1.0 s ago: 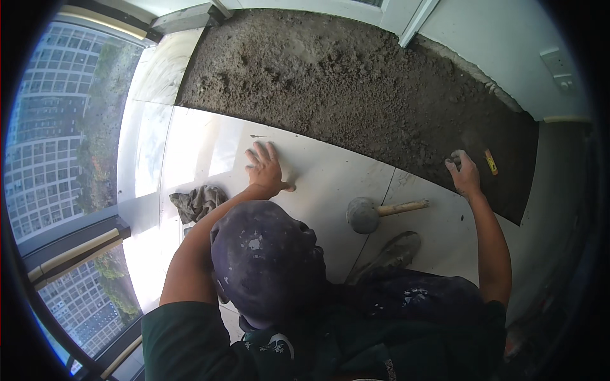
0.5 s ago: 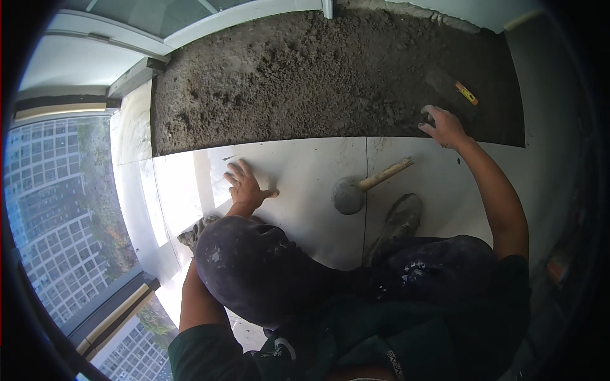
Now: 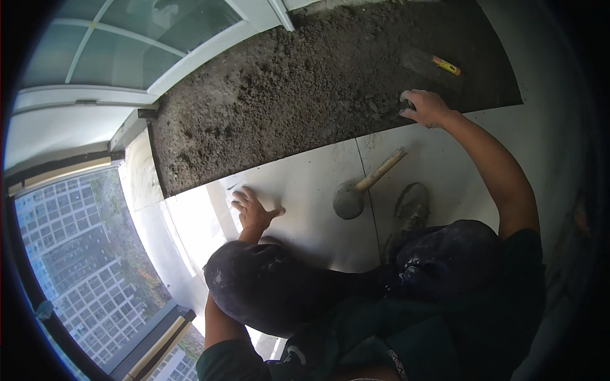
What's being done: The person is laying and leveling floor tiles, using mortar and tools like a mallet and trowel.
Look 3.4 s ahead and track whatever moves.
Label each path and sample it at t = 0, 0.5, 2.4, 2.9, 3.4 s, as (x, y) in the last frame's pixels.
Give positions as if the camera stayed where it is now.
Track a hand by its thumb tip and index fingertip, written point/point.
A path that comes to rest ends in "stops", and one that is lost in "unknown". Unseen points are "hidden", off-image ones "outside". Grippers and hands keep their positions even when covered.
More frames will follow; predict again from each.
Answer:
small dark lump of mortar: (407, 105) (404, 105) (420, 109) (446, 112) hidden
right hand: (404, 113)/(406, 101) (402, 113)/(405, 102) (419, 118)/(424, 112) (442, 121)/(445, 116) (452, 132)/(459, 125)

